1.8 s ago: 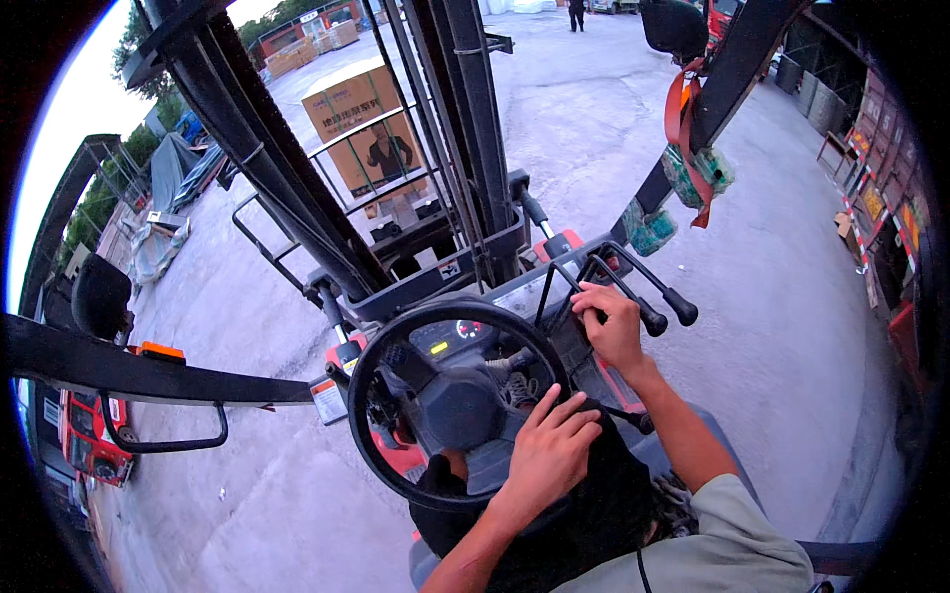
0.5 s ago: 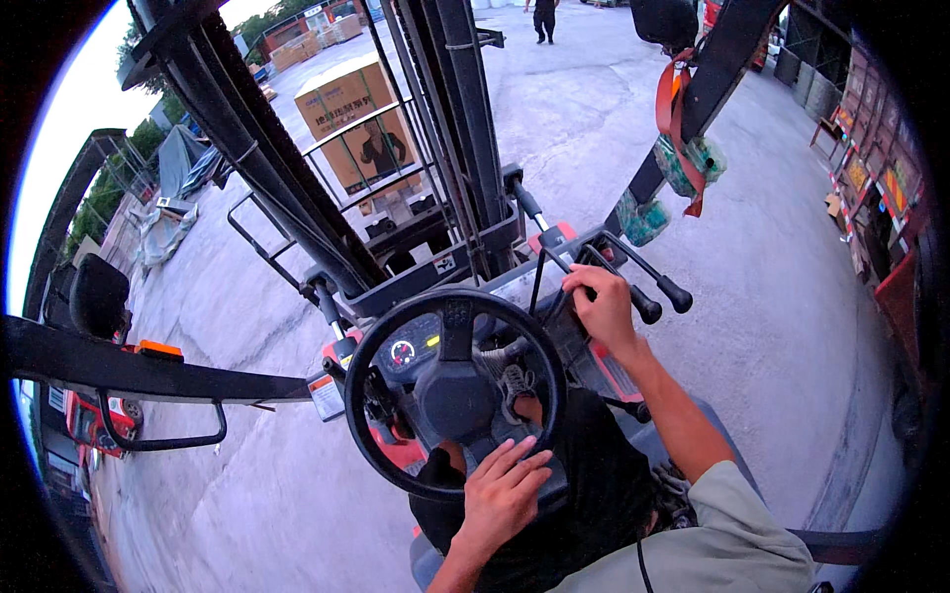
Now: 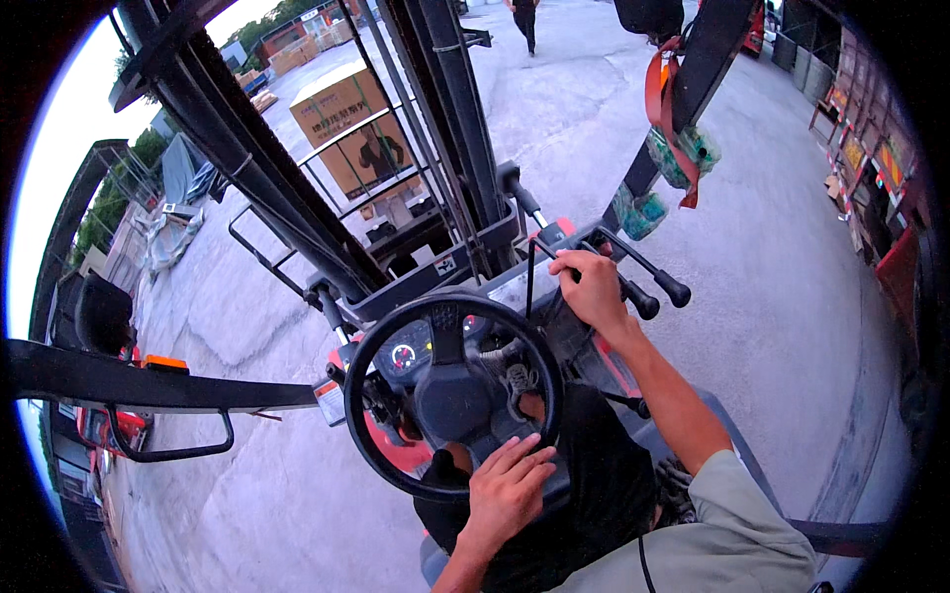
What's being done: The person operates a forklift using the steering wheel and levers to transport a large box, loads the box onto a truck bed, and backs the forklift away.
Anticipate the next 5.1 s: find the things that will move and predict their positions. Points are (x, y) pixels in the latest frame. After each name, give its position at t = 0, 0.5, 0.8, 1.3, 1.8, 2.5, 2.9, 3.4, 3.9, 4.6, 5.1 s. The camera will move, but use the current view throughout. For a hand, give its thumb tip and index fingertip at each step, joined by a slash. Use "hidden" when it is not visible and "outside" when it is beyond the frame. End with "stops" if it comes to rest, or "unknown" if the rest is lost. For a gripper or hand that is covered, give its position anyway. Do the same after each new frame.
black steering wheel: (453, 397) (452, 402) (450, 406) (445, 416) (446, 415) (433, 427) (440, 427) (391, 472) (390, 459) (412, 467) (408, 457)
black lift control lever: (572, 271) (570, 273) (579, 291) (580, 309) (581, 310) (574, 319) (586, 324) (484, 345) (549, 346) (631, 320) (583, 348)
left hand: (536, 476)/(549, 468) (532, 479)/(545, 473) (531, 483)/(544, 477) (526, 492)/(541, 488) (522, 493)/(537, 487) (500, 512)/(513, 506) (502, 515)/(517, 507) (487, 510)/(503, 504) (416, 361)/(431, 355) (370, 433)/(373, 431) (334, 439)/(343, 429)
right hand: (564, 266)/(556, 267) (560, 269)/(553, 271) (569, 289)/(562, 290) (573, 306)/(565, 308) (573, 305)/(565, 309) (565, 314)/(558, 316) (562, 322)/(557, 321) (481, 352)/(480, 352) (540, 349)/(533, 347) (619, 306)/(609, 307) (577, 344)/(567, 346)

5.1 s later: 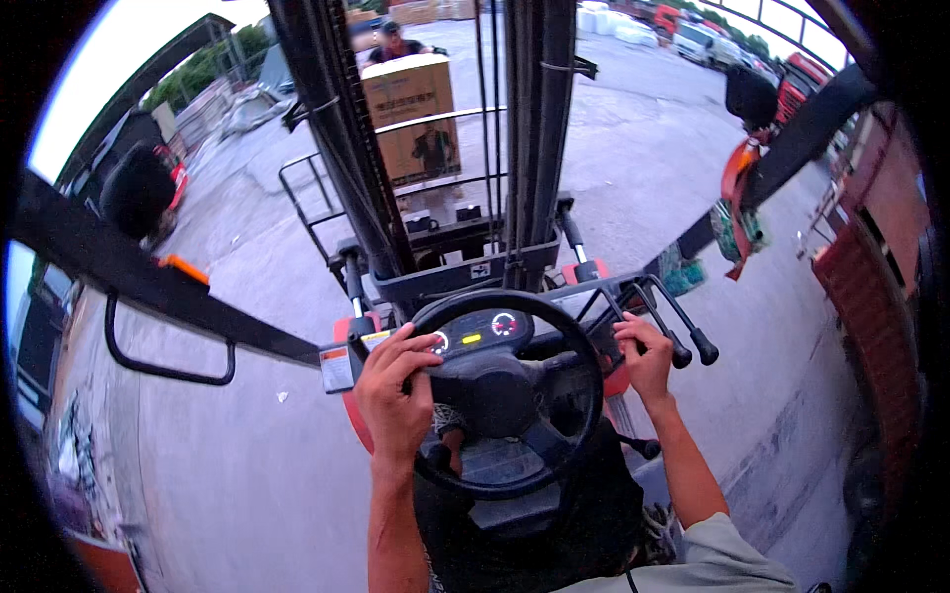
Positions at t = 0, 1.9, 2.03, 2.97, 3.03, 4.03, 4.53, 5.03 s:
black steering wheel: (496, 394) (471, 390) (472, 386) (493, 397) (488, 400) (486, 407) (479, 396) (456, 401)
black lift control lever: (634, 339) (577, 321) (577, 319) (624, 352) (618, 355) (613, 357) (633, 360) (607, 378)
left hand: (418, 367)/(435, 357) (457, 301)/(475, 291) (464, 295)/(475, 289) (547, 492)/(572, 473) (564, 478)/(589, 458) (416, 399)/(433, 397) (564, 479)/(568, 463) (565, 387)/(582, 372)
right hand: (629, 335)/(622, 335) (570, 328)/(567, 326) (571, 328)/(568, 327) (620, 349)/(613, 349) (614, 350)/(608, 351) (607, 358)/(602, 359) (621, 358)/(611, 357) (600, 372)/(593, 371)

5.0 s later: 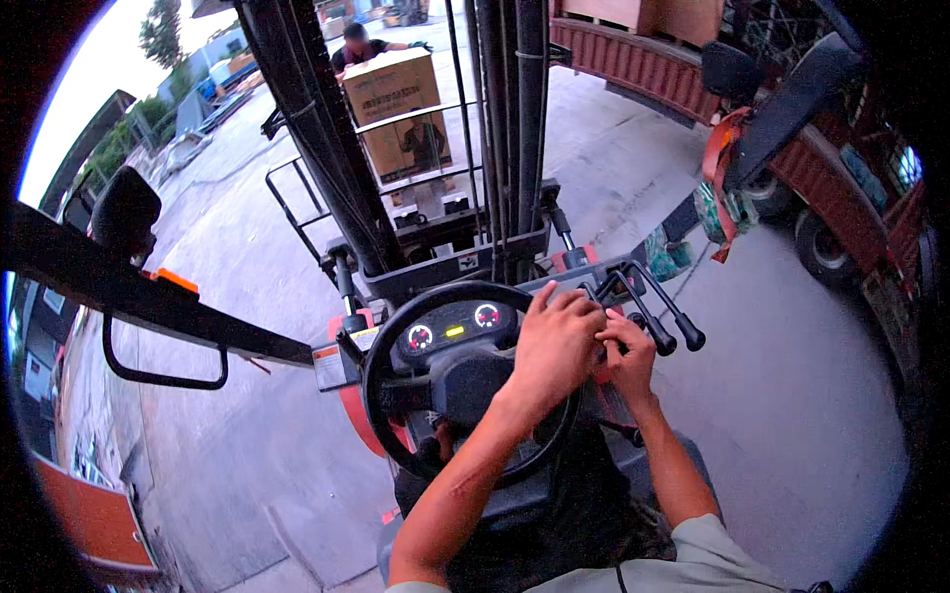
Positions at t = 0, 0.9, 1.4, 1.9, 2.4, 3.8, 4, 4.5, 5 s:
black steering wheel: (471, 385) (476, 378) (483, 376) (492, 368) (513, 355) (525, 353) (533, 350) (529, 353) (525, 358)
left hand: (583, 343)/(597, 323) (587, 356)/(602, 345) (589, 357)/(605, 345) (598, 413)/(611, 395) (453, 384)/(464, 380) (571, 441)/(581, 427) (480, 377)/(491, 363) (609, 310)/(620, 295) (599, 446)/(611, 423)
right hand: (610, 332)/(602, 334) (607, 337)/(599, 336) (606, 333)/(599, 332) (613, 351)/(624, 322) (590, 336)/(587, 335) (623, 358)/(615, 354) stops

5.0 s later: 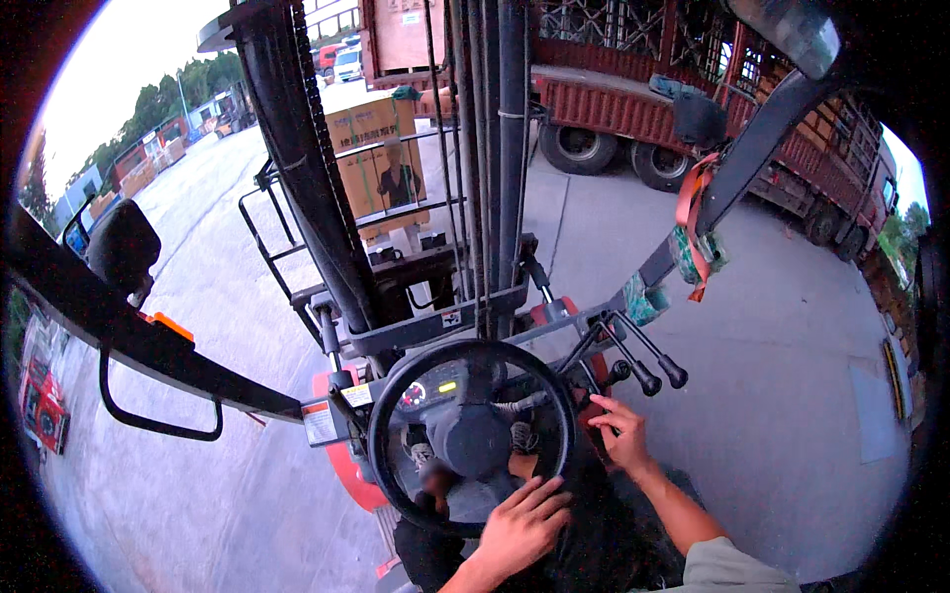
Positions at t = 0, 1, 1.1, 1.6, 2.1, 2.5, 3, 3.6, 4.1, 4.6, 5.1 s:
black steering wheel: (472, 437) (463, 438) (464, 437) (466, 435) (467, 437) (465, 438) (460, 437) (456, 432) (451, 423) (452, 408) (458, 395)
left hand: (550, 530)/(564, 509) (446, 357)/(466, 344) (449, 358)/(467, 343) (405, 409)/(422, 396) (473, 531)/(487, 516) (526, 534)/(544, 509) (487, 539)/(501, 520) (449, 526)/(460, 509) (442, 519)/(452, 501) (433, 499)/(444, 482) (423, 466)/(427, 452)

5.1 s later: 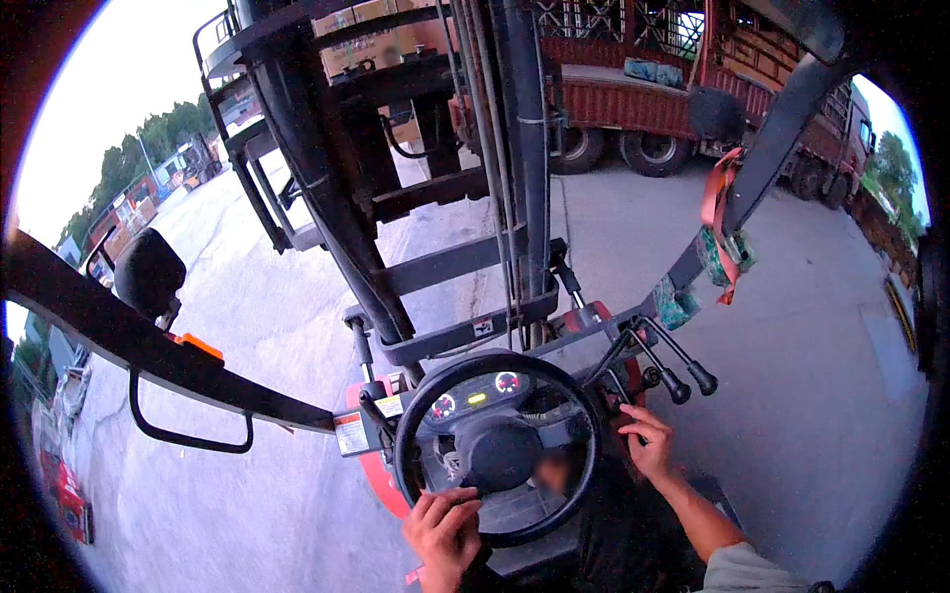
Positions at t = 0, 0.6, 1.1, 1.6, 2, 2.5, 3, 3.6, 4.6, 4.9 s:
black steering wheel: (497, 449) (499, 445) (498, 442) (497, 431) (494, 421) (519, 401) (535, 401) (530, 403) (565, 391) (530, 409)
black lift control lever: (629, 412) (630, 409) (627, 407) (626, 399) (625, 398) (633, 384) (653, 373) (663, 363) stops
left hand: (470, 515)/(474, 506) (430, 465)/(438, 451) (472, 371)/(486, 354) (488, 353)/(499, 341) (448, 376)/(462, 362) (486, 356)/(496, 339) (513, 352)/(512, 335) (525, 388)/(517, 362) (620, 315)/(616, 305) (521, 362)/(516, 335)
right hand: (628, 432)/(621, 430) (629, 429)/(622, 427) (627, 424)/(620, 423) (625, 420)/(618, 418) (625, 416)/(618, 415) (630, 392)/(624, 389) (643, 382)/(640, 375) (657, 372)/(652, 362) stops

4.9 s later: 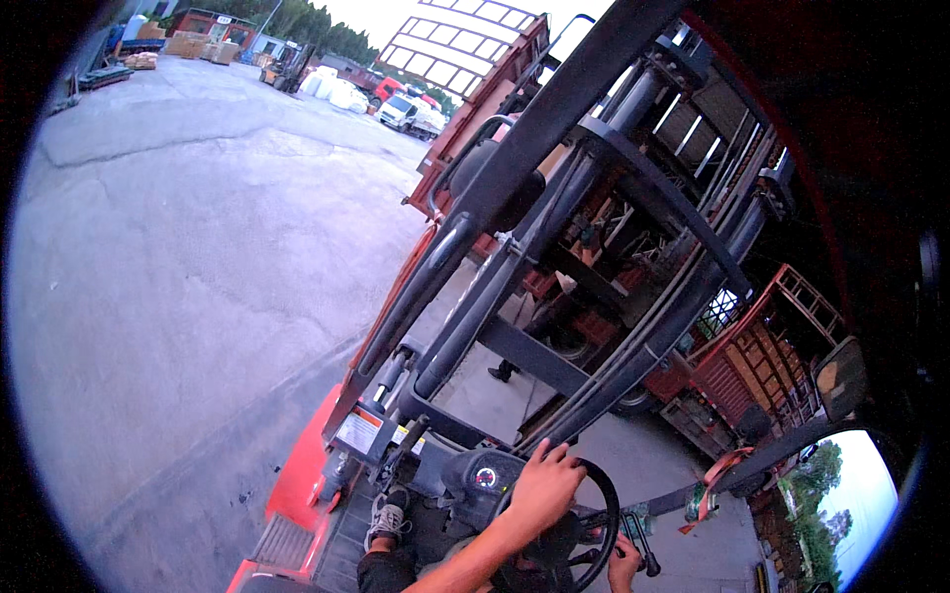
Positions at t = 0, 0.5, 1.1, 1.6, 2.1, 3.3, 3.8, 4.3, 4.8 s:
black steering wheel: (549, 529) (549, 533) (543, 524) (533, 534) (503, 543) (518, 535) (540, 535) (515, 535) (518, 534)
black lift control lever: (617, 549) (603, 580) (605, 574) (591, 583) (589, 578) (598, 563) (598, 561) (605, 545) (610, 535)
left hand: (567, 495)/(577, 475) (538, 544)/(549, 526) (520, 563)/(517, 563) (510, 565)/(505, 565) outside (490, 584)/(489, 582) (500, 507)/(516, 503) (586, 576)/(607, 565) (586, 577)/(604, 568)
right hand: (609, 550)/(611, 543) (598, 572)/(601, 563) (597, 573)/(598, 566) (584, 586)/(582, 578) (581, 580)/(581, 572) (590, 561)/(589, 553) (591, 559)/(589, 551) (599, 543)/(598, 535) (606, 531)/(603, 524)

